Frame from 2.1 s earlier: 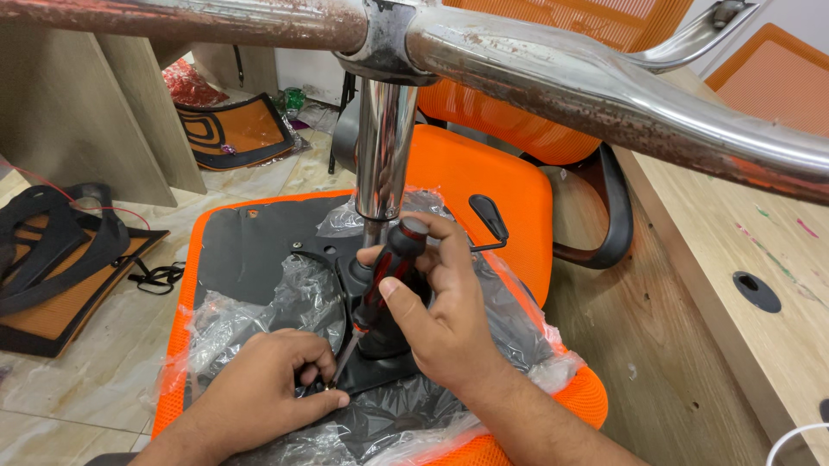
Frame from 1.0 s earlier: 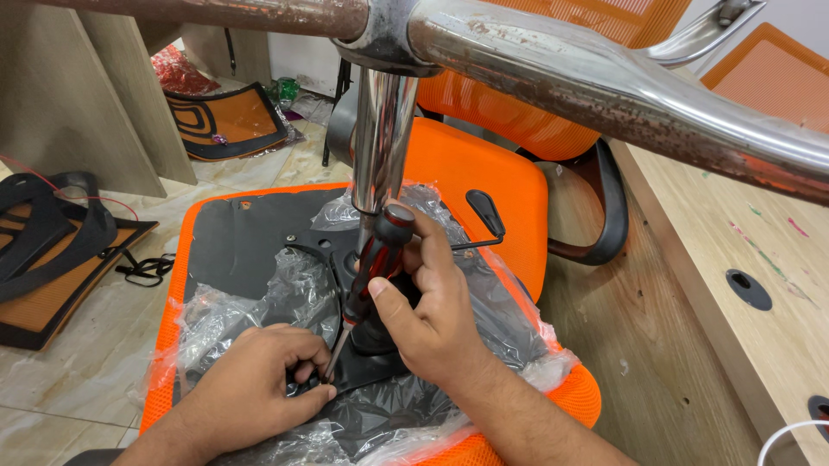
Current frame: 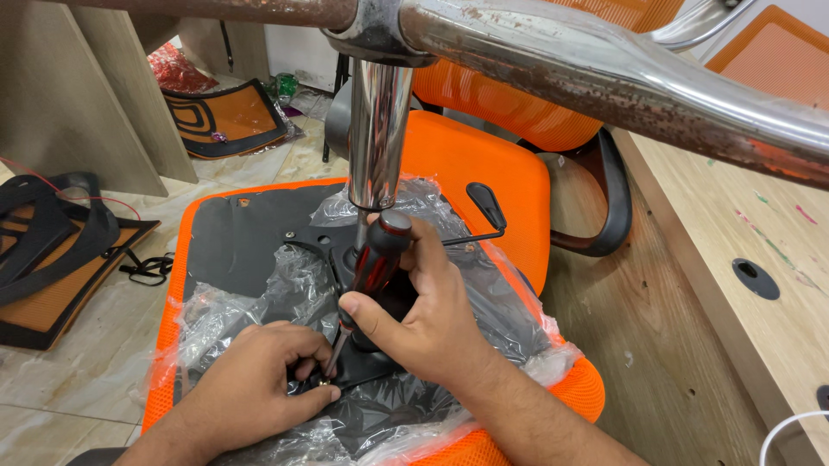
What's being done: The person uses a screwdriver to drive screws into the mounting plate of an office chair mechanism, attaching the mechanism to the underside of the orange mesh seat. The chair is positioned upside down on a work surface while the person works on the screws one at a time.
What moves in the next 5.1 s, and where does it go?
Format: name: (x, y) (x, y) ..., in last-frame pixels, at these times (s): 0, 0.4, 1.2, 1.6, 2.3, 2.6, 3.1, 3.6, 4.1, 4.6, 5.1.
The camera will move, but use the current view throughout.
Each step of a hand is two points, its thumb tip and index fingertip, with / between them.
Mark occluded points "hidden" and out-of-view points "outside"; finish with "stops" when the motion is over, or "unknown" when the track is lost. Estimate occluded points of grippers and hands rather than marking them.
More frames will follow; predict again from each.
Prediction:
red and black screwdriver: (368, 280) (365, 274) (352, 263) (357, 250) (379, 266) (377, 261) (381, 262) (386, 263) stops
small metal screw: (324, 383) (326, 382) (325, 384) (334, 368) (336, 383) (336, 377) (340, 372) (343, 368) (341, 373) stops
left hand: (333, 400)/(326, 368) (337, 399)/(323, 366) (335, 393)/(318, 367) (338, 378)/(333, 354) (331, 400)/(330, 374) (336, 393)/(334, 367) (345, 389)/(336, 363) (343, 387)/(340, 358) (344, 391)/(339, 361) (343, 385)/(338, 360) (348, 390)/(338, 362)
right hand: (352, 302)/(379, 226) (355, 303)/(389, 214) (344, 269)/(388, 184) (352, 257)/(380, 176) (386, 266)/(385, 201) (368, 277)/(382, 201) (375, 264)/(395, 203) (376, 261)/(404, 200) (378, 261)/(408, 200) (372, 259)/(403, 204) (393, 275)/(395, 198)

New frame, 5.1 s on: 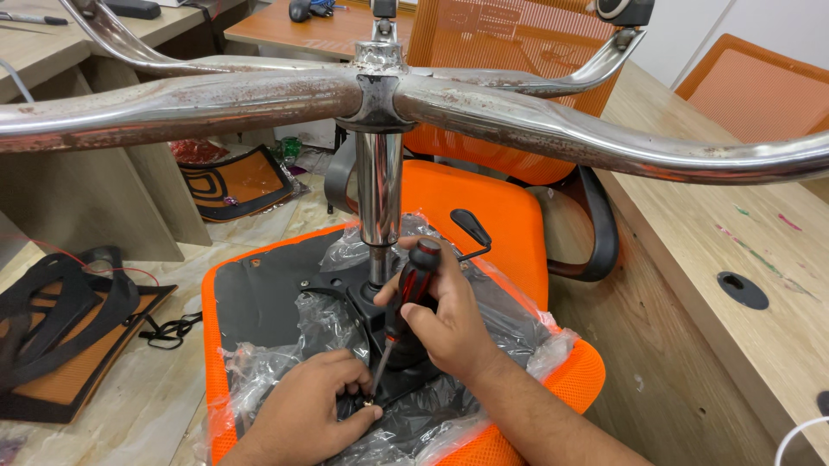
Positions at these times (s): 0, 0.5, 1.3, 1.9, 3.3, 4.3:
red and black screwdriver: (404, 302) (402, 304) (395, 312) (394, 313) (382, 312) (393, 318)
right hand: (408, 309)/(405, 245) (401, 307)/(400, 242) (370, 315)/(390, 281) (402, 322)/(390, 279) (385, 328)/(388, 283) (370, 327)/(380, 289)

